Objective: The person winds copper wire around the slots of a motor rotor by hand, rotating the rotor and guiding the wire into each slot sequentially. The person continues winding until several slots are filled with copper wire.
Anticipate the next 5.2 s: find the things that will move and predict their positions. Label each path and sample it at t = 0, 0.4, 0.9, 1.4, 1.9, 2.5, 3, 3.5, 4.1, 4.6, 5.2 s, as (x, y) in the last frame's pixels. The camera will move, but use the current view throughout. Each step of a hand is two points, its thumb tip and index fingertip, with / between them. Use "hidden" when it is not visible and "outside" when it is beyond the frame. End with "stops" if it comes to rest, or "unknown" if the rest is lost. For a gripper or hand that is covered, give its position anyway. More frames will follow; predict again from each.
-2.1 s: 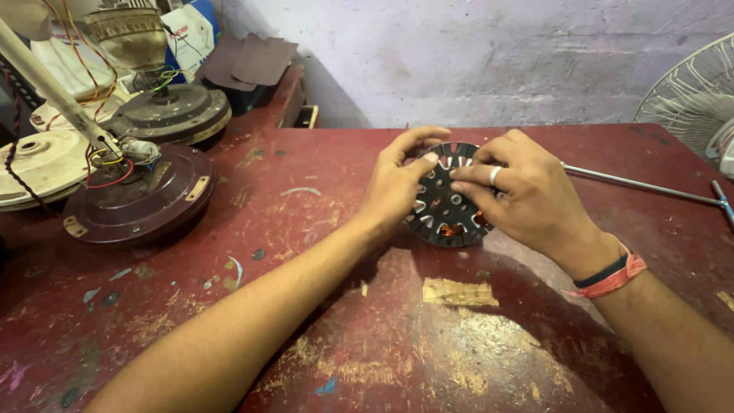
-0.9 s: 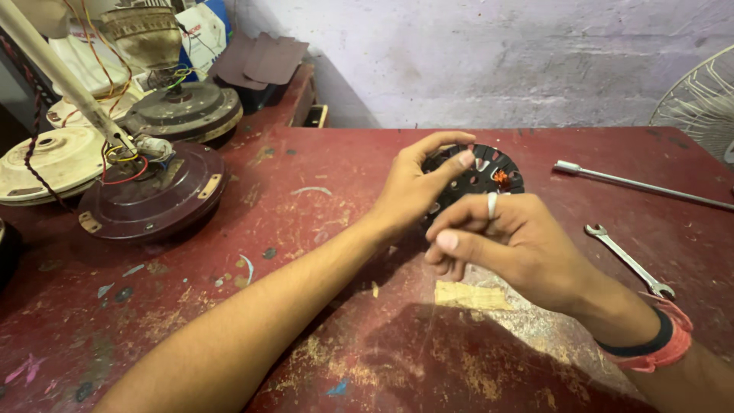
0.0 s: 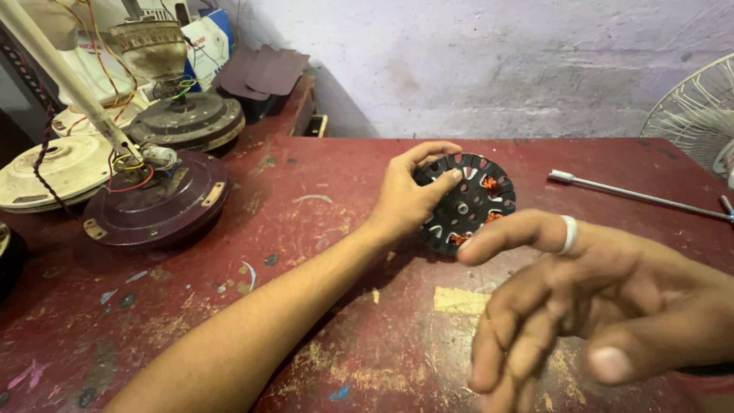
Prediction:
thin copper wire strand: hidden hidden (492, 247) (491, 243) (505, 308) (611, 243) (522, 165) (512, 174) (508, 180) (514, 187) (517, 189)
left hand: (458, 177)/(460, 154) (455, 174)/(456, 153) (457, 174)/(458, 152) (458, 177)/(459, 156) (457, 178)/(457, 156) (469, 190)/(468, 177) (456, 165)/(451, 133) (449, 161)/(452, 147) (433, 154)/(438, 151) (437, 155)/(436, 146) (444, 155)/(446, 156)
right hand: (603, 352)/(478, 259) (586, 334)/(487, 311) (500, 251)/(470, 238) (516, 247)/(497, 231) (569, 324)/(519, 303) (652, 163)/(639, 143) (534, 153)/(536, 166) (526, 171)/(531, 192) (521, 177)/(526, 198) (529, 185)/(532, 204) (533, 189)/(535, 208)

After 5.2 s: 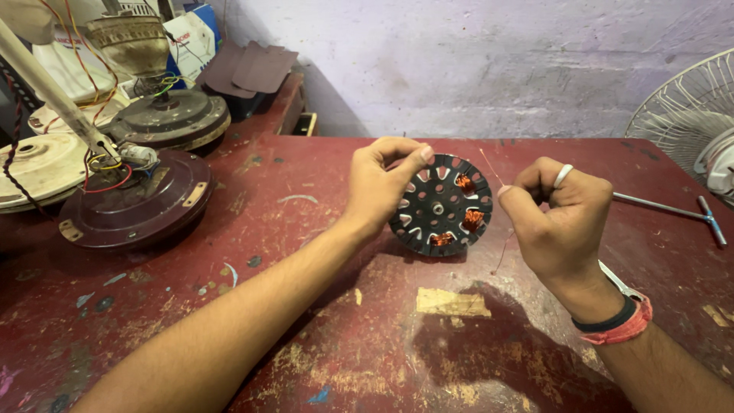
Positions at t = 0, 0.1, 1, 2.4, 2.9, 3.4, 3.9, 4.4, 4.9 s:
thin copper wire strand: (500, 186) (499, 185) (496, 172) (480, 207) (478, 209) (484, 226) (482, 241) (480, 239) (482, 189)
left hand: (428, 151)/(430, 153) (429, 156)/(429, 157) (428, 165)/(420, 155) (437, 165)/(437, 147) (437, 167)/(427, 135) (435, 172)/(426, 148) (439, 174)/(437, 153) (434, 174)/(440, 167) (439, 171)/(442, 174)
right hand: (515, 186)/(517, 206) (510, 183)/(516, 203) (506, 170)/(510, 194) (487, 200)/(494, 220) (484, 203)/(493, 222) (483, 177)/(483, 194) (481, 181)/(483, 201) (476, 193)/(481, 213) (494, 179)/(493, 199)

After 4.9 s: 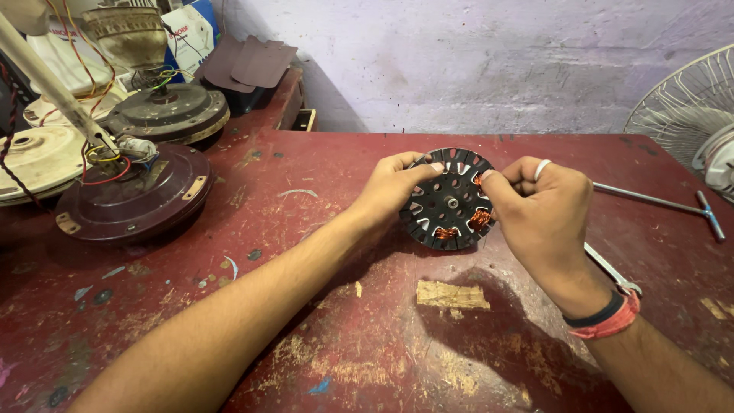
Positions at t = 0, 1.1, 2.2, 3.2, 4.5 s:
thin copper wire strand: (482, 184) (473, 211) (449, 204) hidden hidden
right hand: (494, 173)/(492, 193) (479, 195)/(482, 209) (439, 256)/(452, 268) (430, 225)/(426, 207) (457, 163)/(470, 138)

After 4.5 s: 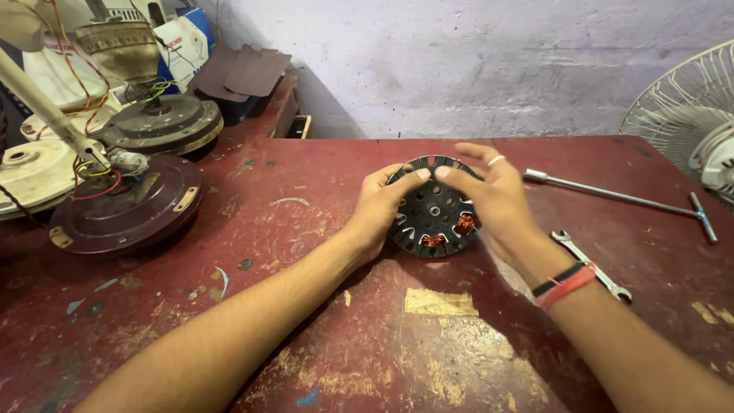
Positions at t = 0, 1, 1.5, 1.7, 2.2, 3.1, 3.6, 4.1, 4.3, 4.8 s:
thin copper wire strand: hidden (424, 205) (410, 253) (401, 271) (415, 219) hidden hidden (467, 287) stops
left hand: (424, 172)/(430, 172) (415, 191)/(434, 161) (409, 198)/(442, 180) (415, 192)/(441, 167) (404, 199)/(439, 175) (409, 191)/(429, 164) (424, 195)/(431, 156) (424, 172)/(416, 152) (424, 171)/(424, 154) (432, 174)/(425, 150)
right hand: (445, 171)/(459, 145) (444, 200)/(438, 190) outside/(365, 408) (417, 324)/(428, 327) (426, 222)/(427, 211) (459, 187)/(469, 152) (462, 183)/(477, 152) (457, 188)/(466, 156) (457, 190)/(461, 160) (457, 194)/(456, 168)

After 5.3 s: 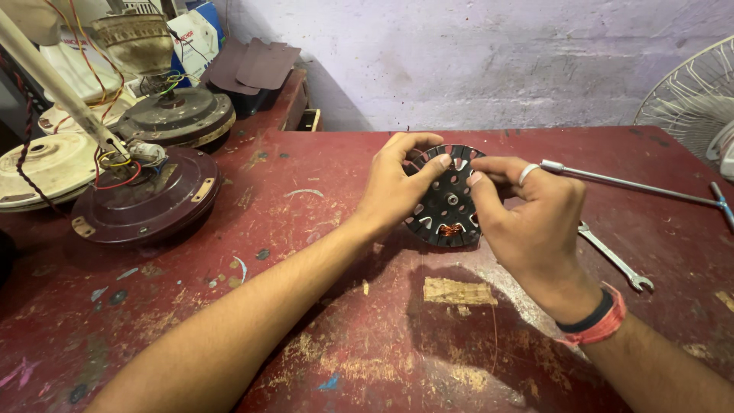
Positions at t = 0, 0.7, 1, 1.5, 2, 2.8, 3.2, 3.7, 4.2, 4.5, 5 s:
thin copper wire strand: (482, 275) (468, 279) (473, 276) (469, 271) (447, 189) hidden hidden hidden hidden hidden (395, 234)
left hand: (445, 160)/(439, 144) (427, 160)/(431, 154) (424, 154)/(432, 156) (438, 162)/(440, 170) (435, 162)/(438, 171) (441, 166)/(446, 165) (442, 167)/(449, 170) (441, 164)/(448, 165) (438, 163)/(442, 168) stops
right hand: (481, 171)/(476, 158) (453, 180)/(450, 162) (463, 172)/(461, 160) (461, 174)/(462, 168) (429, 220)/(453, 238) (434, 265)/(424, 254) (460, 162)/(476, 132) (456, 167)/(473, 141) (459, 186)/(454, 165) (450, 181)/(452, 167) (440, 186)/(446, 177)

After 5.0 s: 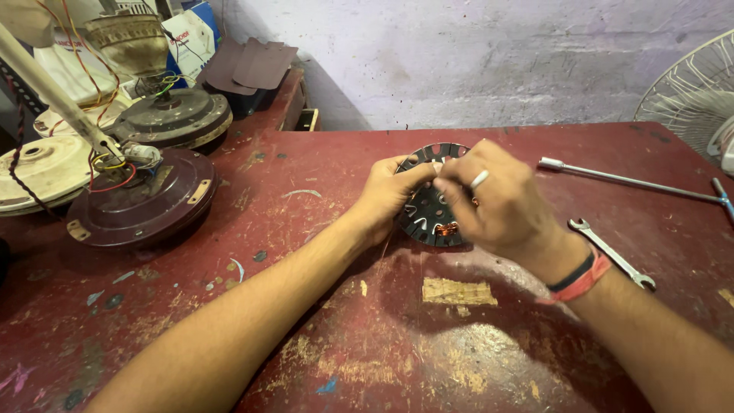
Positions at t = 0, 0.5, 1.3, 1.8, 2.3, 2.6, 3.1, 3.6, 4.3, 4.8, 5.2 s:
thin copper wire strand: (390, 235) (405, 220) (432, 192) (432, 191) (432, 190) (430, 199) hidden hidden hidden hidden (444, 183)
left hand: (435, 164)/(439, 171) (431, 166)/(437, 170) (427, 162)/(430, 159) (411, 157)/(426, 155) (418, 159)/(427, 155) (421, 160)/(426, 155) (413, 159)/(421, 140) (424, 196)/(450, 174) (435, 189)/(441, 163) (434, 186)/(446, 149) (437, 174)/(437, 149)

